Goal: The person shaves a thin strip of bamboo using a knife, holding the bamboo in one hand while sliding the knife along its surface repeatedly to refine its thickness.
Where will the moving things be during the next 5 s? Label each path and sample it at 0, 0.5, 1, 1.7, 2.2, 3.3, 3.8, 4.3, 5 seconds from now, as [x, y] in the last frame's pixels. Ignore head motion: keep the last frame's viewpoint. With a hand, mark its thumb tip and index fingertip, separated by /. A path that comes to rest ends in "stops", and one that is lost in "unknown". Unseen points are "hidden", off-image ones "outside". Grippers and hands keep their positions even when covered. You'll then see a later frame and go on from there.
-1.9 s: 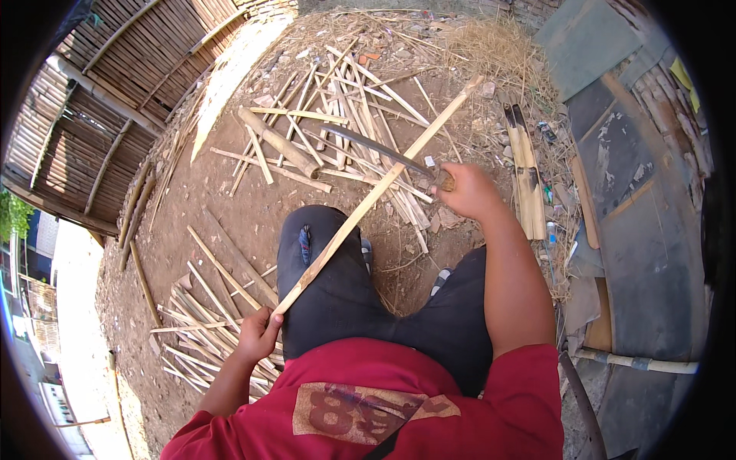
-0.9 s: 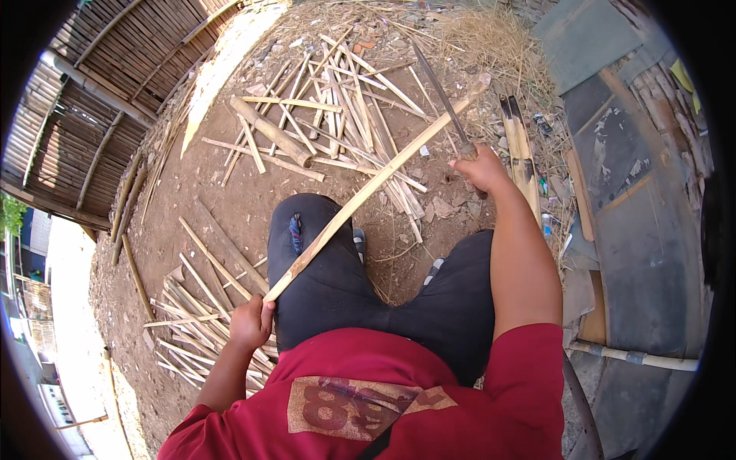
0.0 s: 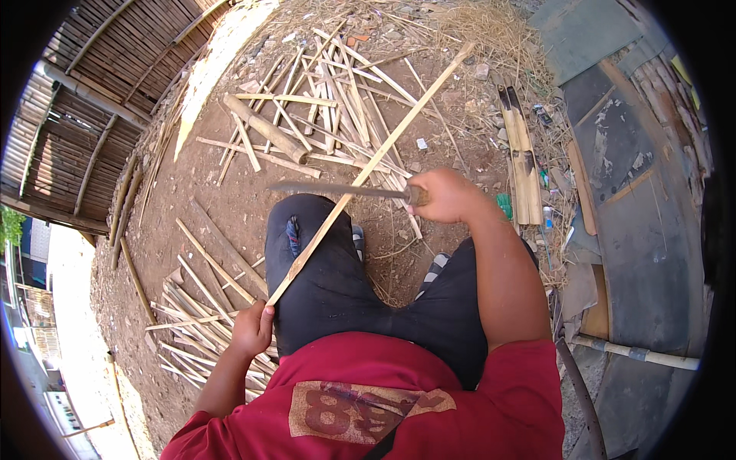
long knife with wooden handle: [359, 191] [380, 158] [360, 184] [365, 166] [362, 168] [504, 93] [498, 100] [508, 100] [496, 108]
thin yellowish bamboo strip: [365, 175] [366, 186] [372, 175] [375, 186] [379, 179] [186, 200] hidden hidden hidden
left hand: [272, 308]/[265, 319] [275, 308]/[264, 317] [273, 307]/[271, 322] [276, 307]/[266, 317] [276, 306]/[267, 314] [220, 300]/[230, 313] [242, 294]/[227, 300] [313, 149]/[301, 147] [424, 227]/[418, 209]
right hand: [414, 209]/[416, 194] [426, 196]/[429, 180] [415, 212]/[420, 184] [415, 206]/[421, 170] [416, 204]/[423, 176] [486, 137]/[489, 137] [486, 149]/[490, 148] [489, 136]/[496, 144] [476, 153]/[490, 152]

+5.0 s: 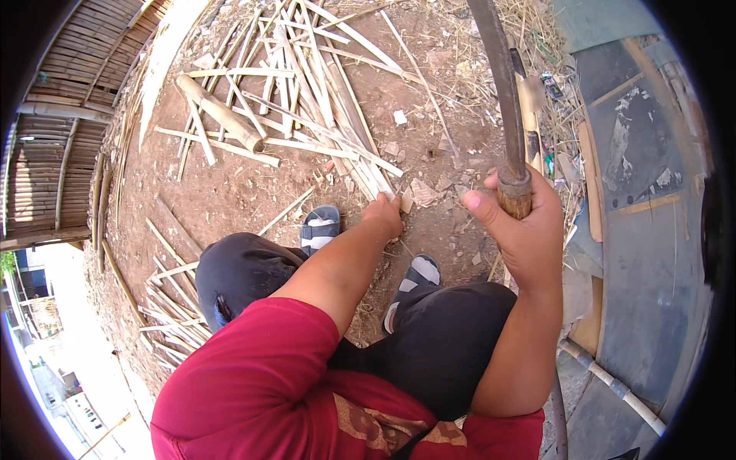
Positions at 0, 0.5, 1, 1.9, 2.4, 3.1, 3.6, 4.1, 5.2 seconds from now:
long knife with wooden handle: [509, 115] [540, 117] [508, 82] [471, 85] [465, 92] [470, 85] [465, 86] [429, 49] [368, 104]
long pale bamboo strip: [339, 132] [335, 114] [274, 73] [115, 79] [97, 80] outside [351, 266] [359, 163] [320, 177]
left hand: [402, 224]/[396, 200] [380, 214]/[375, 199] [300, 157]/[298, 145] unknown
right hand: [467, 195]/[490, 184] [494, 194]/[509, 187] [483, 190]/[493, 174] [463, 193]/[489, 154] [467, 192]/[487, 167] [403, 155]/[407, 166] [371, 158]/[394, 155] [280, 245]/[329, 225] [390, 198]/[399, 172]

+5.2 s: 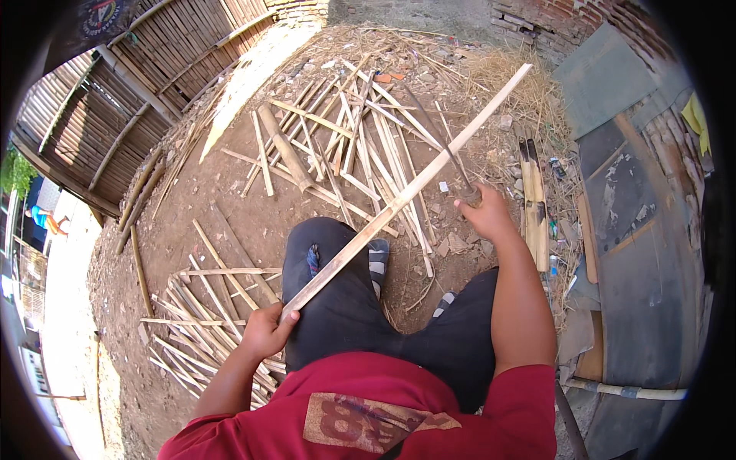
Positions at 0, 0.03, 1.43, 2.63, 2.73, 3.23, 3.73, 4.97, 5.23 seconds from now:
long knife with wooden handle: [449, 152] [412, 177] [436, 163] [446, 131] [436, 147] [397, 184] [391, 195] [456, 147] [390, 220]
long pale bamboo strip: [412, 191] [408, 188] [417, 189] [404, 167] [403, 163] [406, 163] [409, 168] [414, 196] [420, 192]
right hand: [454, 209]/[459, 196] [446, 218]/[451, 203] [450, 212]/[464, 192] [472, 188]/[477, 170] [468, 195]/[472, 174] [447, 227]/[452, 203] [449, 225]/[449, 197] [471, 199]/[478, 184] [450, 228]/[453, 203]

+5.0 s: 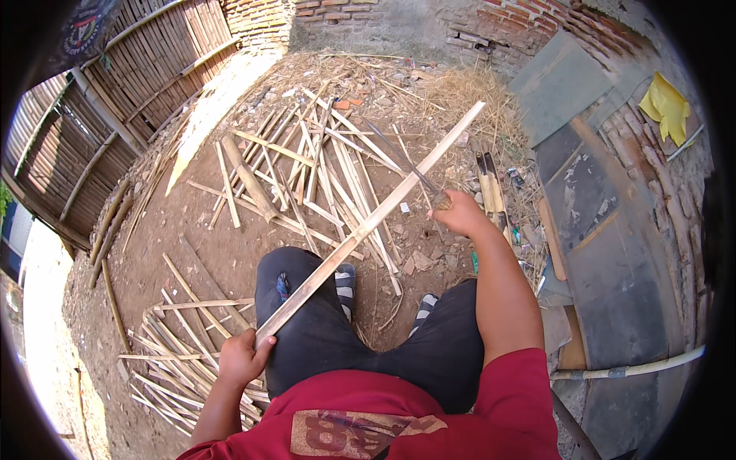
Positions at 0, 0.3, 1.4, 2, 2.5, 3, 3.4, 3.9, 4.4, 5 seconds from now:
long knife with wooden handle: [412, 169] [354, 244] [392, 171] [352, 212] [356, 206] [339, 236] [349, 229] [348, 244] [345, 248] [417, 172]
long pale bamboo strip: [375, 220] [380, 215] [374, 205] [362, 203] [364, 206] [359, 210] [367, 212] [375, 209] [374, 212] [366, 198]
left hand: [274, 339]/[253, 349] [275, 339]/[257, 350] [278, 340]/[259, 348] [276, 339]/[258, 349] [273, 339]/[254, 349] [273, 338]/[252, 350] [269, 338]/[251, 348] [270, 338]/[252, 349] [270, 338]/[255, 346] [260, 331]/[256, 354]
right hand: [429, 217]/[436, 202] [411, 247]/[413, 223] [421, 223]/[427, 206] [400, 244]/[401, 220] [408, 236]/[409, 213] [401, 240]/[399, 217] [407, 243]/[406, 226] [404, 245]/[408, 224] [412, 245]/[406, 228] [438, 218]/[443, 199]

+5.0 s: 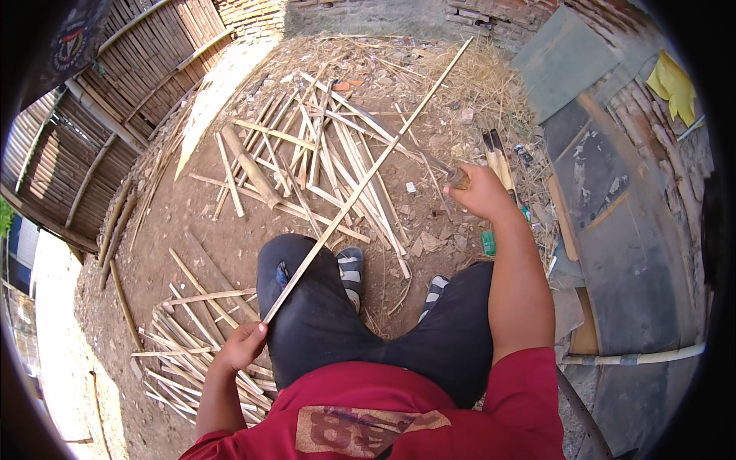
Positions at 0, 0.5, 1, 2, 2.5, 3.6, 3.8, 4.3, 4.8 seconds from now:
long knife with wooden handle: [419, 149] [422, 147] [400, 151] [361, 196] [346, 230] [377, 185] [379, 184] [402, 149] [392, 157]
long pale bamboo strip: [367, 179] [368, 179] [366, 181] [373, 187] [374, 196] [369, 191] stops
left hand: [263, 323]/[261, 346] [264, 325]/[265, 345] [274, 328]/[271, 337] [279, 331]/[260, 342] [277, 331]/[256, 341] [273, 338]/[267, 350] [273, 341]/[263, 355] [267, 337]/[259, 353] [266, 335]/[259, 351]
right hand: [443, 197]/[447, 177] [440, 194]/[450, 172] [438, 201]/[448, 181] [420, 216]/[418, 191] [406, 230]/[405, 207] [418, 217]/[423, 189] [429, 211]/[433, 185] [425, 200]/[432, 185] [420, 204]/[425, 185]

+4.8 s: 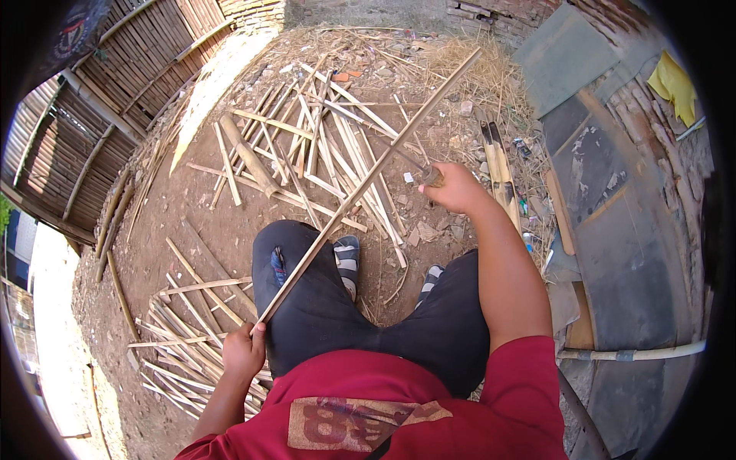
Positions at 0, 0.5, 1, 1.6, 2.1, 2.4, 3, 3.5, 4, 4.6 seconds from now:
long knife with wooden handle: [391, 145] [385, 151] [357, 182] [370, 190] [394, 148] [362, 184] [420, 121] [408, 153] [370, 169] [351, 180]
long pale bamboo strip: [366, 183] [369, 184] [369, 190] [386, 203] [367, 179] [378, 179] [367, 181] [365, 189] [373, 188] [376, 190]
right hand: [418, 192]/[423, 173] [418, 193]/[423, 178] [410, 210]/[417, 188] [421, 216]/[426, 198] [426, 202]/[433, 184] [423, 202]/[428, 189] [438, 177]/[444, 166] [430, 195]/[437, 177] [420, 202]/[429, 182] [416, 197]/[423, 185]

